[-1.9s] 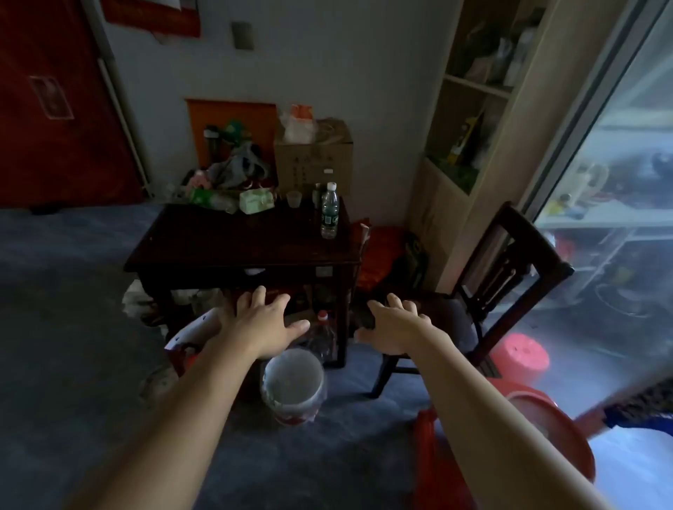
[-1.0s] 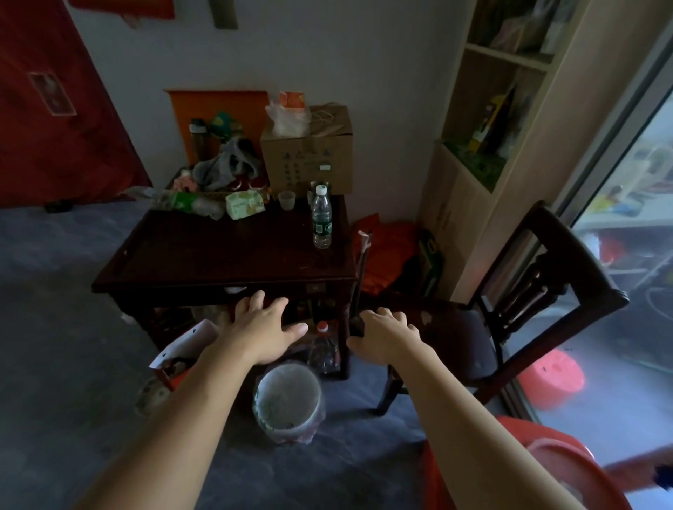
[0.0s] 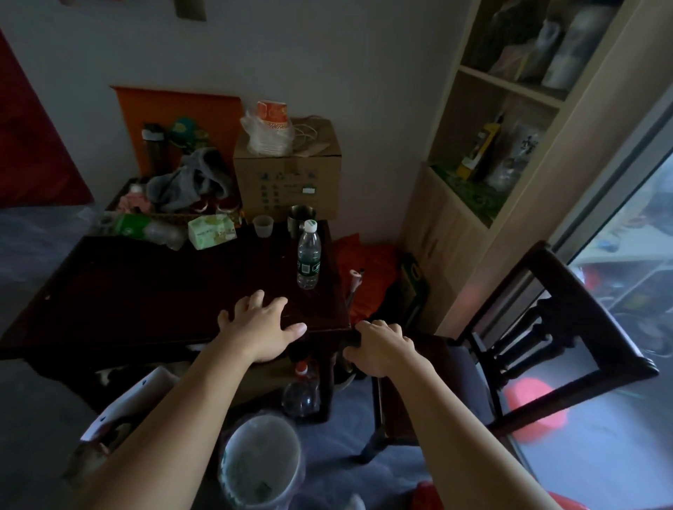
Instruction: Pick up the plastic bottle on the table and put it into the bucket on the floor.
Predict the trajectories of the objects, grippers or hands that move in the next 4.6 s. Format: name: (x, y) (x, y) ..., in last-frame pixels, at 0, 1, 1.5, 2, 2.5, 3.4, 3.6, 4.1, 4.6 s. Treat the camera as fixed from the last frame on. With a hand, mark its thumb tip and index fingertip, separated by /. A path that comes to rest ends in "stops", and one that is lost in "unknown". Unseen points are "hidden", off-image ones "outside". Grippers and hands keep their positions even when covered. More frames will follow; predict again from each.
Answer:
clear water bottle with white cap and green label: (308, 258) (308, 258) (309, 255) (309, 251) (315, 256) (308, 275) (305, 283) (279, 297) (237, 333)
left hand: (302, 321)/(283, 294) (309, 249)/(289, 233) (307, 258)/(289, 239) (307, 256)/(289, 239) (317, 264)/(301, 240) (311, 290)/(293, 259) (309, 300)/(289, 267) (275, 322)/(262, 279) (219, 355)/(214, 306)
right hand: (345, 346)/(356, 331) (327, 252)/(333, 245) (305, 261)/(315, 242) (302, 257)/(310, 242) (307, 264)/(316, 248) (297, 288)/(308, 265) (294, 296)/(305, 273) (265, 313)/(280, 289) (220, 352)/(237, 327)

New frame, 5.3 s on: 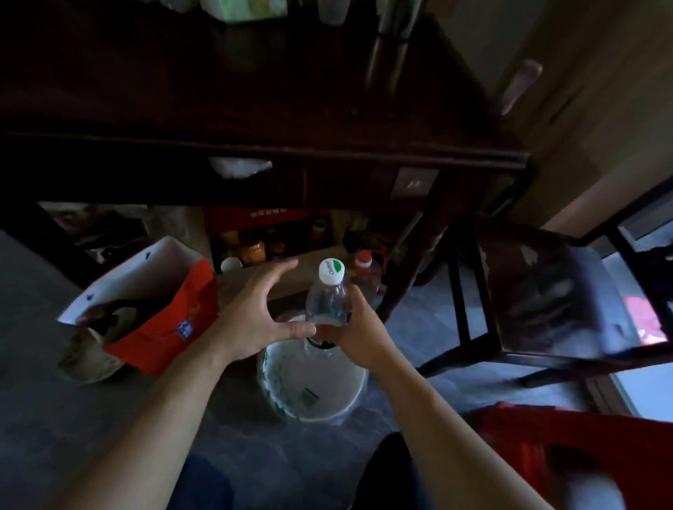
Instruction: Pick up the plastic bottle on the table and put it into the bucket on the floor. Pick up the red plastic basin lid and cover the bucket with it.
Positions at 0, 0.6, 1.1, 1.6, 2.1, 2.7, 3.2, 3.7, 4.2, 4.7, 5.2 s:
clear water bottle with white cap and green label: (328, 306) (309, 352) (308, 367) (309, 362) (314, 367) stops
left hand: (317, 329)/(300, 259) (299, 368)/(289, 325) (309, 354)/(296, 325) (305, 350)/(295, 324) (312, 354)/(299, 325) (495, 416)/(426, 285) outside/(610, 387) outside outside outside outside
right hand: (311, 329)/(330, 291) (302, 365)/(313, 340) (309, 366)/(315, 353) (309, 358)/(317, 353) (315, 369)/(336, 359) (485, 453)/(478, 384) outside/(624, 475) outside outside outside outside

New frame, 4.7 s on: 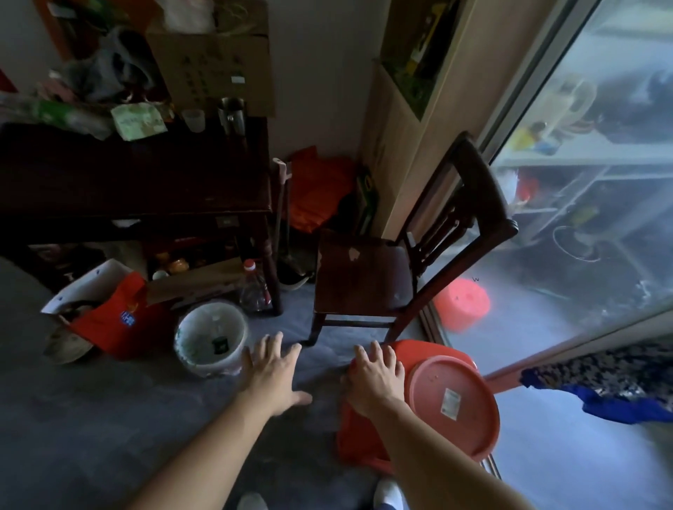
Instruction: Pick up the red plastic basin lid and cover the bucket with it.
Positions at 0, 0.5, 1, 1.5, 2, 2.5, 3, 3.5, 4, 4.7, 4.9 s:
round red plastic lid with white sticker: (452, 405) (452, 405) (452, 405) (452, 405) (456, 403) (439, 387) (343, 402) (252, 416) (218, 363) (215, 317) (206, 314)
left hand: (310, 393)/(296, 334) (395, 418)/(367, 363) (441, 420)/(410, 371) (438, 412)/(412, 378) (435, 399)/(409, 367) (414, 389)/(375, 366) (294, 407)/(282, 401) (175, 435)/(184, 428) (138, 371)/(146, 374) (152, 301)/(146, 317) (138, 302)/(137, 316)
right hand: (344, 371)/(358, 339) (432, 406)/(434, 371) (490, 422)/(495, 402) (475, 428)/(486, 430) (482, 422)/(479, 420) (471, 399)/(462, 392) (380, 411)/(377, 409) (292, 416)/(293, 411) (253, 357)/(258, 358) (249, 311)/(252, 317) (238, 306)/(245, 313)

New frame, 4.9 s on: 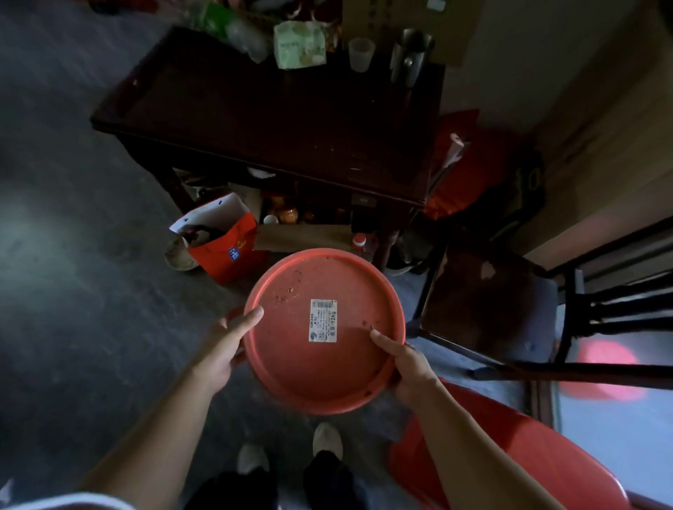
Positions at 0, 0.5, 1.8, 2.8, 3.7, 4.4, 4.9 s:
round red plastic lid with white sticker: (324, 329) (277, 303) (295, 301) (302, 301) stops
left hand: (262, 309)/(253, 305) (220, 270)/(215, 267) (271, 277)/(274, 268) (287, 290)/(281, 270) stops
right hand: (365, 339)/(366, 340) (309, 313)/(319, 314) (310, 308)/(316, 310) (291, 310)/(305, 286) (288, 311)/(301, 287) stops

